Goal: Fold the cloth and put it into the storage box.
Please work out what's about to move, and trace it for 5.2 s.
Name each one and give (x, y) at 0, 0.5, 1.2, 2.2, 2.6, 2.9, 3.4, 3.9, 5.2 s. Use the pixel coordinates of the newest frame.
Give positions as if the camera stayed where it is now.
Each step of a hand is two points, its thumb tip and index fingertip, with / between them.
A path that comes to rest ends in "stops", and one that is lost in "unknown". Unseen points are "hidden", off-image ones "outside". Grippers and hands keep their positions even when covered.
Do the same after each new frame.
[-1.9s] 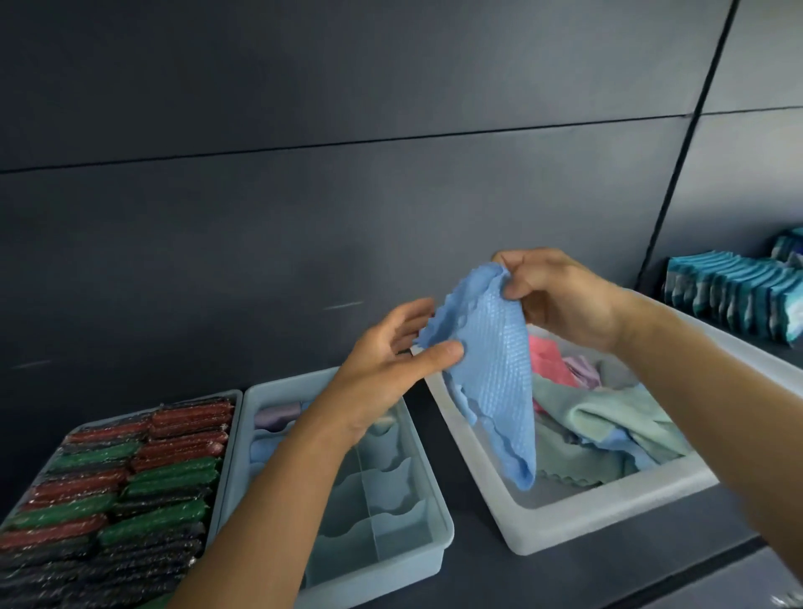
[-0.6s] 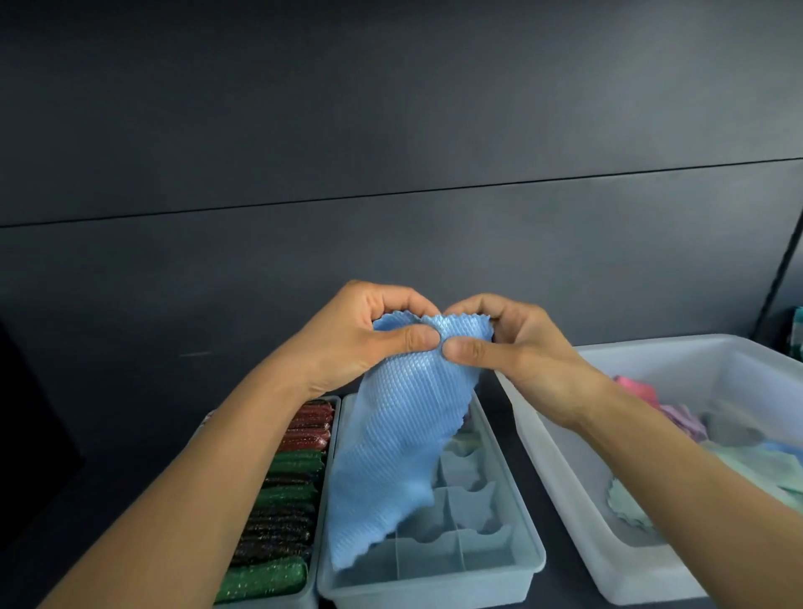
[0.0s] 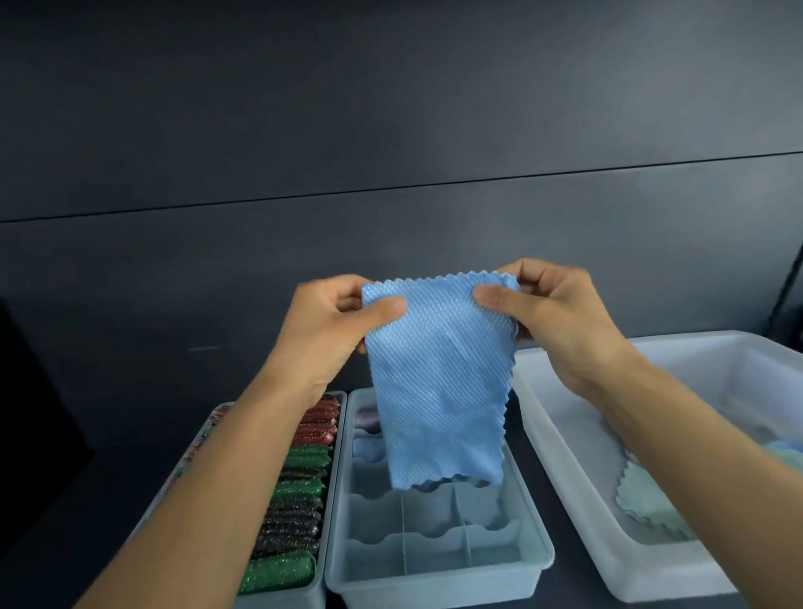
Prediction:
blue cloth: (442, 377) (458, 383) (458, 357) (434, 394) (439, 401) (456, 386) (450, 409) (429, 395) (358, 474)
left hand: (403, 307)/(398, 307) (469, 282)/(457, 270) (467, 365)/(472, 374) (395, 331)/(448, 368) (432, 367)/(444, 374) (407, 334)/(465, 360) (431, 370)/(444, 371) (424, 385)/(426, 377) (351, 442)/(363, 426)
right hand: (473, 293)/(485, 297) (471, 237)/(447, 276) (440, 264)/(437, 242) (446, 412)/(444, 397) (466, 414)/(432, 381) (461, 356)/(452, 366) (465, 376)/(451, 373) (464, 354)/(441, 352) (380, 466)/(376, 455)

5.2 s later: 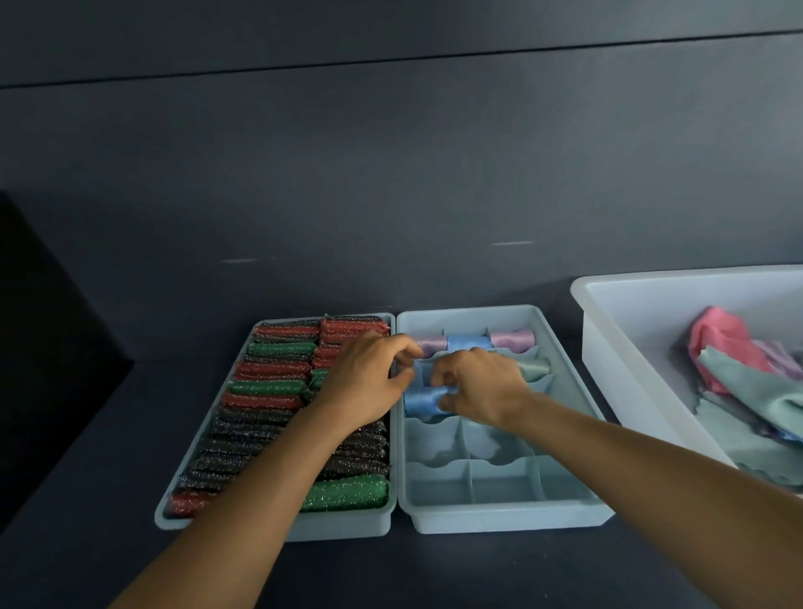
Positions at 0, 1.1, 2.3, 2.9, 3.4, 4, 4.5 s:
blue cloth: (425, 401) (486, 415) stops
pale green cloth: (747, 446) (736, 448) (597, 245) (575, 282) (573, 215) (570, 265) (562, 272)
left hand: (410, 366)/(423, 351) (654, 377)/(660, 373) (642, 75)/(590, 139) (649, 62)/(697, 142) (518, 362)/(531, 356) (633, 215)/(631, 277) (625, 219)/(568, 314)
right hand: (439, 392)/(434, 381) (753, 440)/(728, 426) (749, 140)/(720, 162) (639, 122)/(680, 176) (678, 74)/(663, 77) (663, 115)/(594, 119) (640, 111)/(618, 154)

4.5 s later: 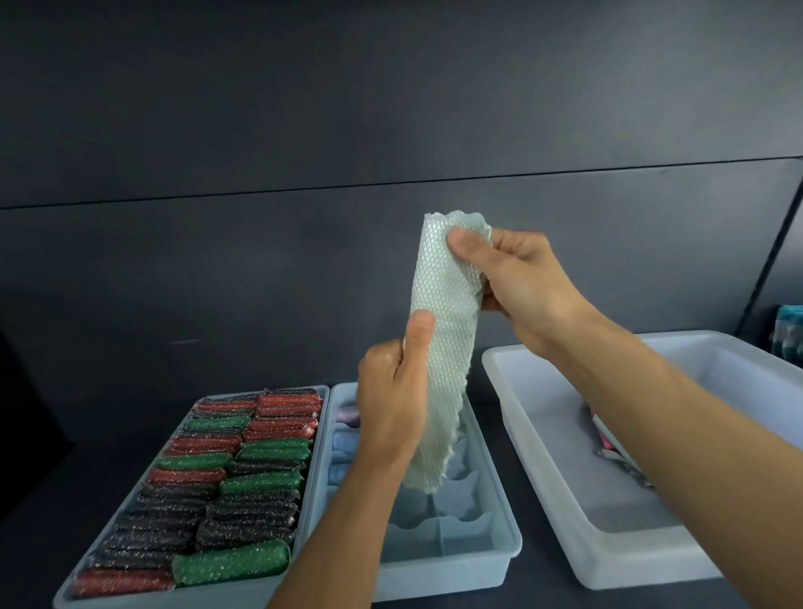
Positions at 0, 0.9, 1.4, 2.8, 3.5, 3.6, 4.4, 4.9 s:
pale green cloth: (444, 345) (427, 394) (427, 390) (425, 389) (397, 449) (395, 454) hidden hidden
pale green cloth: (610, 436) (610, 436) (610, 436) (610, 436) (610, 436) (610, 436) (610, 436) (672, 413)
left hand: (432, 311)/(416, 381) (407, 356)/(444, 361) (413, 344)/(451, 355) (415, 383)/(418, 375) (384, 456)/(391, 432) (385, 463)/(395, 439) (459, 427)/(462, 414) (521, 398)/(524, 390)
right hand: (447, 237)/(443, 263) (434, 377)/(421, 382) (431, 456)/(408, 393) (424, 384)/(418, 381) (402, 460)/(399, 446) (401, 462)/(397, 448) (533, 377)/(536, 377) (595, 372)/(621, 380)

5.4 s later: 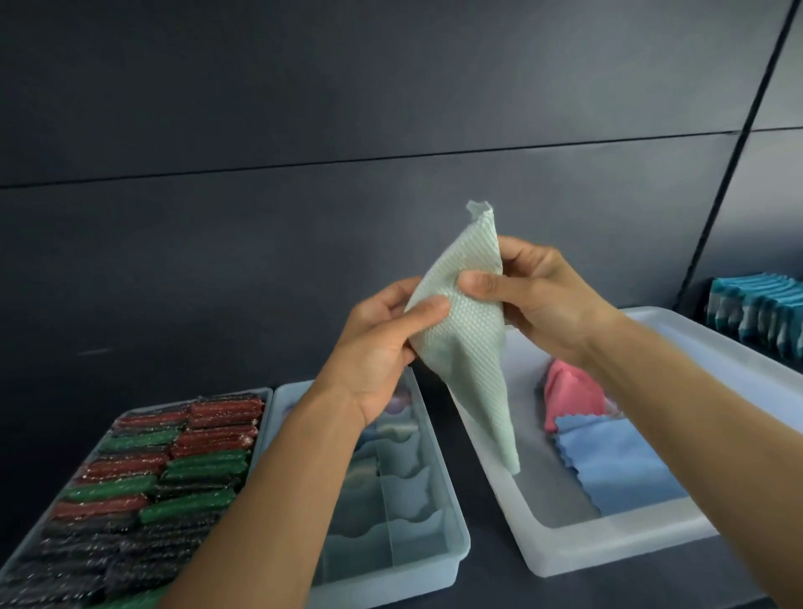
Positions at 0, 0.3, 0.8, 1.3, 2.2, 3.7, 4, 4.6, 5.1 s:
pale green cloth: (470, 326) (414, 319) (401, 362) (372, 399) (397, 364) (360, 376) (339, 368) (371, 366) (369, 383)
left hand: (450, 303)/(452, 292) (389, 280)/(378, 264) (342, 309)/(345, 280) (325, 268)/(354, 270) (354, 313)/(356, 322) (338, 335)/(378, 346) (305, 301)/(361, 334) (322, 314)/(383, 346) (326, 339)/(368, 334)
right hand: (462, 284)/(451, 268) (417, 250)/(421, 242) (378, 261)/(369, 262) (357, 293)/(343, 293) (393, 224)/(417, 276) (345, 328)/(332, 314) (373, 402)/(345, 386) (365, 345)/(367, 348) (396, 350)/(379, 360)

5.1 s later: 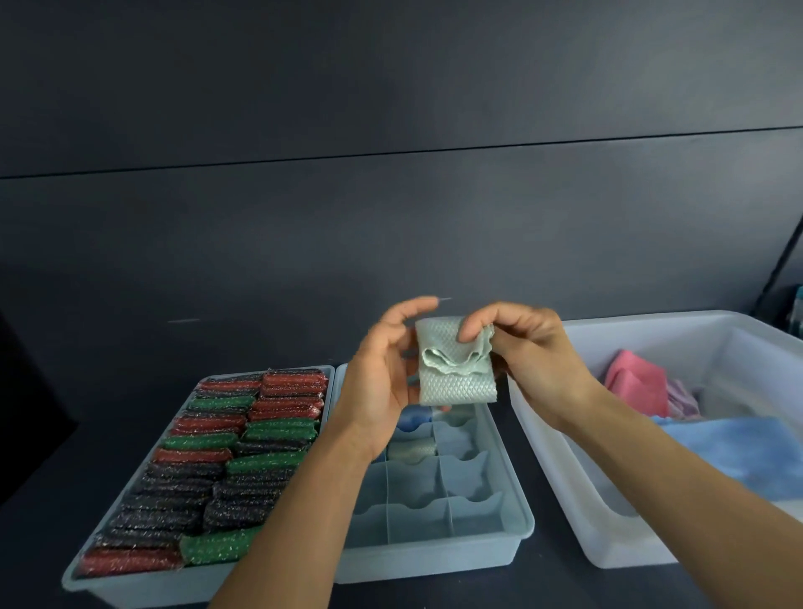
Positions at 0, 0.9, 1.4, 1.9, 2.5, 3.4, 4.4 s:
pale green cloth: (455, 362) (445, 382) (458, 431) (463, 443) stops
pink cloth: (637, 383) (637, 383) (637, 383) (637, 383) (600, 380) (502, 356) (481, 358)
left hand: (411, 319)/(450, 317) (438, 387)/(441, 375) (453, 446)/(452, 434) (460, 439)/(460, 431) (491, 379)/(497, 372) (497, 344)/(495, 317) (449, 287)/(455, 280)
right hand: (475, 334)/(466, 341) (461, 383)/(447, 366) (469, 423)/(458, 413) (588, 369)/(577, 370) (590, 362)/(594, 359) (495, 265)/(454, 326) (478, 282)/(487, 290)

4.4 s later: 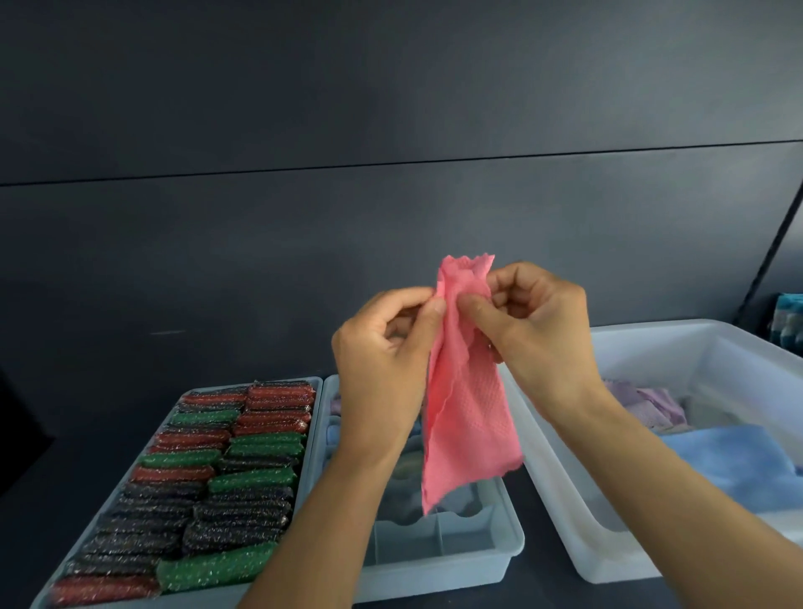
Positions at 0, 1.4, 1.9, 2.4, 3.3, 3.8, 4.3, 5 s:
pink cloth: (464, 383) (477, 383) (463, 361) (450, 357) (470, 371) (471, 356) (425, 375) (449, 372)
left hand: (436, 300)/(442, 294) (433, 285)/(439, 294) (400, 245)/(406, 271) (403, 258)/(410, 276) (425, 244)/(462, 272) (475, 353)/(484, 371) (393, 309)/(443, 335) (446, 340)/(446, 342)
right hand: (465, 295)/(475, 303) (476, 287)/(487, 306) (500, 291)/(488, 289) (456, 298)/(469, 281) (450, 258)/(451, 297) (453, 244)/(456, 240) (451, 396)/(440, 378) (445, 339)/(442, 342)

